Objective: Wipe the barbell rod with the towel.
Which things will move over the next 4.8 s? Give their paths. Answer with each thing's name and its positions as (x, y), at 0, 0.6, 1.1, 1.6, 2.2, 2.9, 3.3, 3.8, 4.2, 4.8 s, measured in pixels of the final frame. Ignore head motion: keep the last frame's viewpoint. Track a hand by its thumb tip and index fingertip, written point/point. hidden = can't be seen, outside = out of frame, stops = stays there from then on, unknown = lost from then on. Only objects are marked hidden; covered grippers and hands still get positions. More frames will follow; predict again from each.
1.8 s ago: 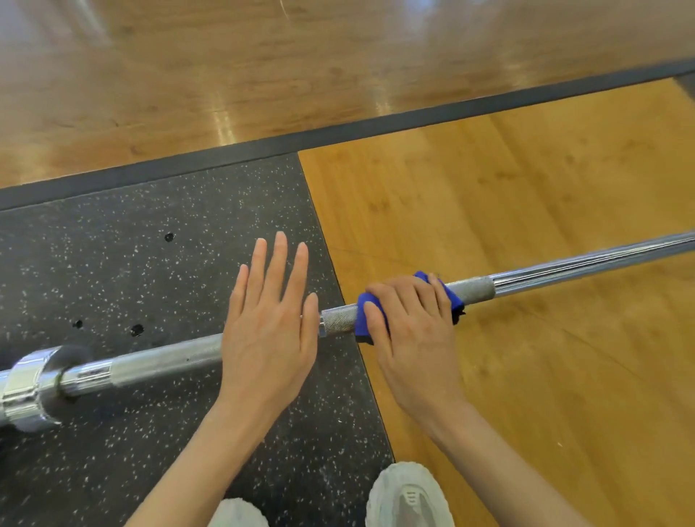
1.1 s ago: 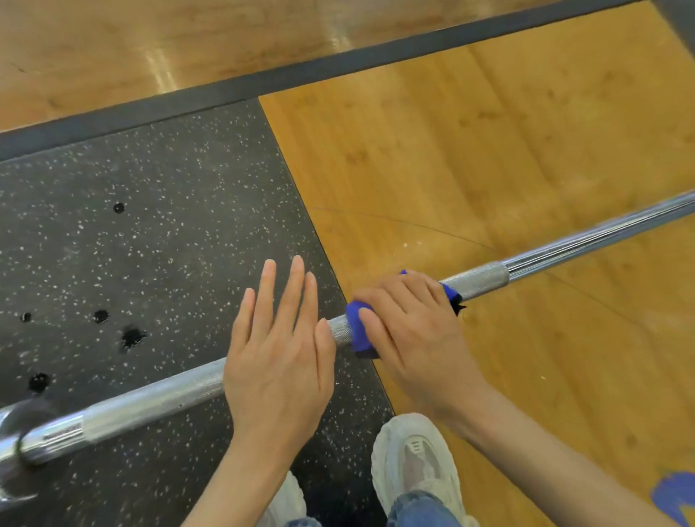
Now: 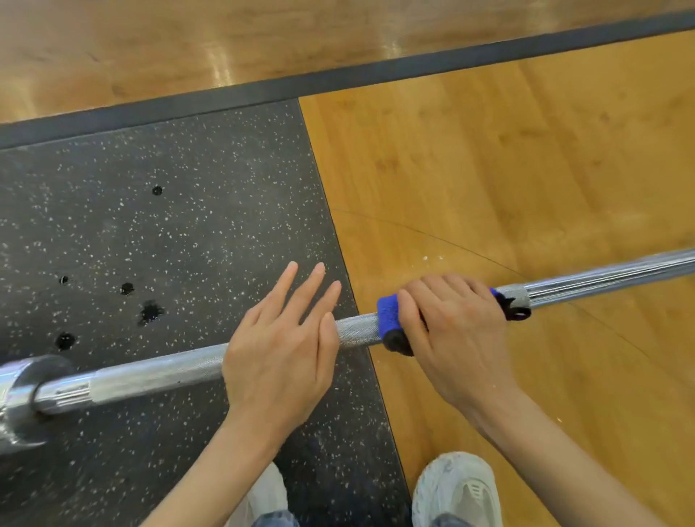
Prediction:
blue towel with black trim: (447, 315) (430, 268) (402, 222) (422, 195) (404, 161) (380, 170) (391, 190) (396, 233) (409, 265) (411, 286)
steel barbell: (684, 263) (673, 225) (645, 181) (623, 153) (617, 114) (631, 119) (641, 137) (657, 180) (689, 209) outside
left hand: (325, 307)/(329, 285) (312, 248)/(333, 253) (314, 212)/(310, 182) (311, 173)/(316, 166) (301, 135)/(305, 139) (300, 143)/(303, 142) (302, 169)/(302, 150) (311, 216)/(308, 187) (320, 262)/(315, 222) (340, 289)/(324, 239)
right hand: (411, 280)/(413, 306) (397, 276)/(391, 242) (365, 233)/(361, 199) (382, 206)/(383, 169) (376, 177)/(369, 140) (336, 128)/(358, 170) (354, 163)/(356, 191) (359, 199)/(363, 228) (370, 255)/(373, 270) (352, 279)/(358, 274)

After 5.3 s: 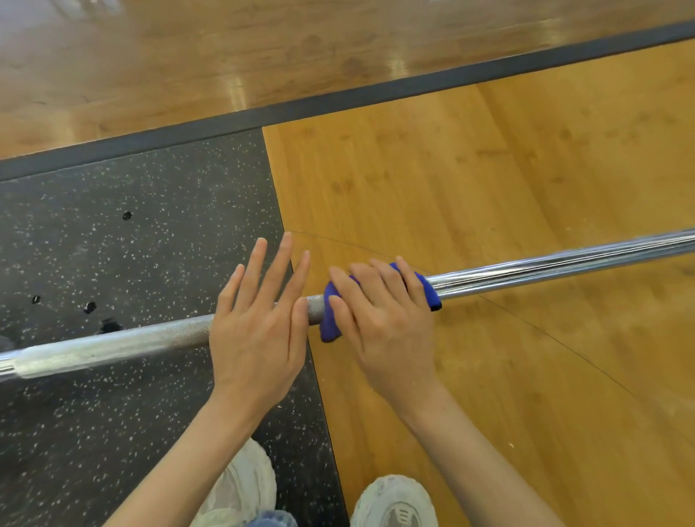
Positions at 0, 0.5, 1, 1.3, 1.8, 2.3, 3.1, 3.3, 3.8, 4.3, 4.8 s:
blue towel with black trim: (380, 300) (407, 280) (412, 275) (400, 271) (392, 270) (422, 286) (388, 324) (416, 320) (398, 337) (399, 308) (400, 255)
steel barbell: (619, 254) (629, 234) (623, 224) (619, 220) (613, 217) (639, 239) (627, 275) (631, 282) (631, 287) (598, 263) (578, 211)
left hand: (300, 291)/(300, 251) (298, 273)/(304, 246) (298, 263)/(305, 240) (297, 258)/(306, 240) (295, 255)/(303, 231) (302, 286)/(307, 255) (301, 303)/(308, 279) (302, 310)/(308, 288) (310, 328)/(318, 292) (316, 300)/(325, 283) (311, 235)/(322, 254)
right hand: (347, 285)/(344, 271) (367, 259)/(362, 255) (387, 254)/(388, 235) (374, 250)/(375, 240) (356, 241)/(358, 255) (399, 248)/(398, 276) (352, 294)/(367, 307) (376, 295)/(381, 305) (363, 300)/(375, 331) (365, 296)/(360, 270) (376, 248)/(374, 217)

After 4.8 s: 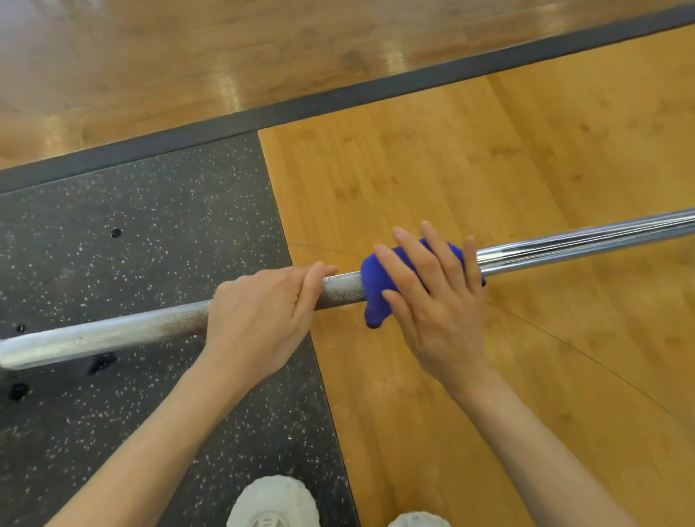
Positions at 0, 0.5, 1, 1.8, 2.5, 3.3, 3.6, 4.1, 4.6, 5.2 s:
blue towel with black trim: (420, 278) (388, 240) (406, 226) (382, 173) (372, 165) (386, 207) (396, 240) (390, 281) (413, 283) (487, 274)
steel barbell: (635, 233) (593, 196) (566, 181) (543, 130) (552, 113) (611, 161) (630, 186) (651, 238) (670, 241) (668, 240)
left hand: (321, 263)/(332, 276) (307, 216)/(316, 218) (307, 218)/(310, 190) (293, 147)/(302, 150) (285, 135)/(293, 135) (292, 191)/(297, 175) (298, 225)/(301, 197) (308, 272)/(312, 242) (357, 275)/(349, 225) (371, 270)/(360, 231)
right hand: (394, 271)/(389, 235) (355, 242)/(350, 204) (377, 235)/(374, 200) (352, 187)/(346, 146) (324, 157)/(340, 134) (339, 164)/(365, 205) (357, 216)/(365, 244) (333, 233)/(367, 274) (373, 272)/(372, 249) (452, 248)/(440, 233)

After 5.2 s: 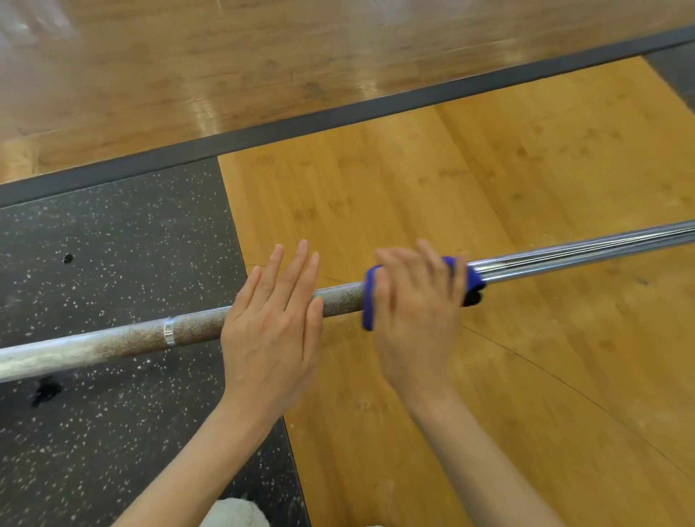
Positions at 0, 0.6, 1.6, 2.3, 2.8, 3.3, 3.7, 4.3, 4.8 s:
blue towel with black trim: (422, 289) (437, 291) (440, 291) (416, 319) (481, 333) (437, 359) (426, 367) (455, 343) (460, 289)
steel barbell: (565, 254) (590, 263) (586, 257) (590, 276) (589, 299) (622, 317) (611, 323) (582, 306) (560, 262)
left hand: (312, 289)/(305, 251) (314, 295)/(305, 255) (342, 267)/(337, 236) (341, 296)/(337, 256) (344, 328)/(334, 275) (353, 352)/(341, 299) (351, 359)/(338, 309) (354, 325)/(352, 314) (336, 269)/(330, 239)
right hand: (388, 266)/(381, 252) (399, 268)/(394, 249) (416, 276)/(411, 263) (383, 291)/(389, 312) (454, 300)/(452, 322) (392, 333)/(412, 361) (384, 359)/(408, 363) (417, 339)/(402, 305) (426, 294)/(421, 254)

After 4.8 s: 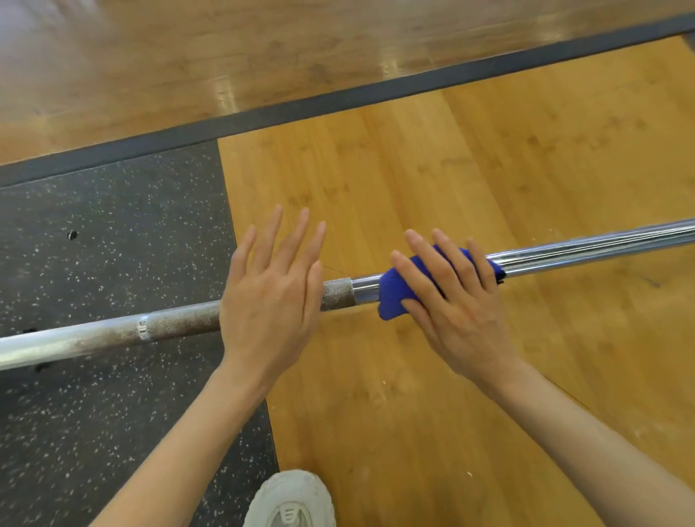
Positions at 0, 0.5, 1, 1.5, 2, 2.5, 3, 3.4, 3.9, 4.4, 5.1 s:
blue towel with black trim: (439, 280) (392, 251) (385, 230) (382, 248) (470, 251) (442, 256) (460, 256) (468, 254) (524, 273) (528, 297) (505, 307)
steel barbell: (543, 256) (514, 224) (508, 204) (509, 214) (529, 225) (539, 227) (556, 227) (578, 228) (615, 250) (611, 279) (610, 285)
left hand: (311, 255)/(311, 224) (319, 228)/(323, 211) (309, 207)/(314, 195) (309, 219)/(315, 203) (370, 231)/(363, 186) (381, 241)/(378, 210) (380, 242)/(377, 213) (378, 242)/(372, 217) (381, 273)/(380, 234) (406, 293)/(394, 254) (413, 298)/(404, 265)
right hand: (405, 285)/(401, 243) (369, 259)/(358, 220) (346, 190)/(370, 225) (350, 218)/(361, 240) (443, 226)/(435, 224) (405, 240)/(403, 235) (431, 240)/(424, 235) (429, 218)/(441, 250) (493, 248)/(488, 267) (486, 269)/(513, 289) (449, 318)/(450, 274)

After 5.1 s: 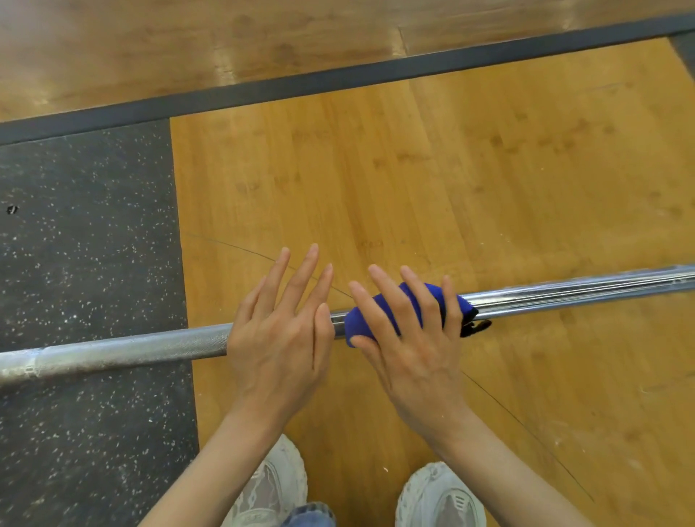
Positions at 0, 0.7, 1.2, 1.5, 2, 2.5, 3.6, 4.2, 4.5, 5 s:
blue towel with black trim: (410, 314) (402, 248) (386, 192) (381, 187) (433, 180) (465, 187) (510, 230) (471, 270) (475, 277) (489, 272)
steel barbell: (510, 300) (493, 232) (483, 179) (475, 164) (471, 162) (471, 179) (477, 228) (484, 268) stops
left hand: (319, 299)/(322, 264) (309, 215)/(315, 213) (317, 166)/(315, 147) (313, 152)/(316, 143) (357, 152)/(355, 125) (361, 170)/(360, 145) (382, 225)/(374, 182) (397, 264)/(393, 221) (400, 274)/(398, 229) (398, 266)/(396, 223)
right hand: (355, 321)/(361, 277) (351, 254)/(360, 211) (361, 146)/(372, 187) (341, 163)/(356, 157) (415, 160)/(406, 152) (432, 162)/(425, 165) (483, 221)/(476, 205) (443, 251)/(441, 253) (441, 271)/(438, 244) (445, 227)/(469, 269)

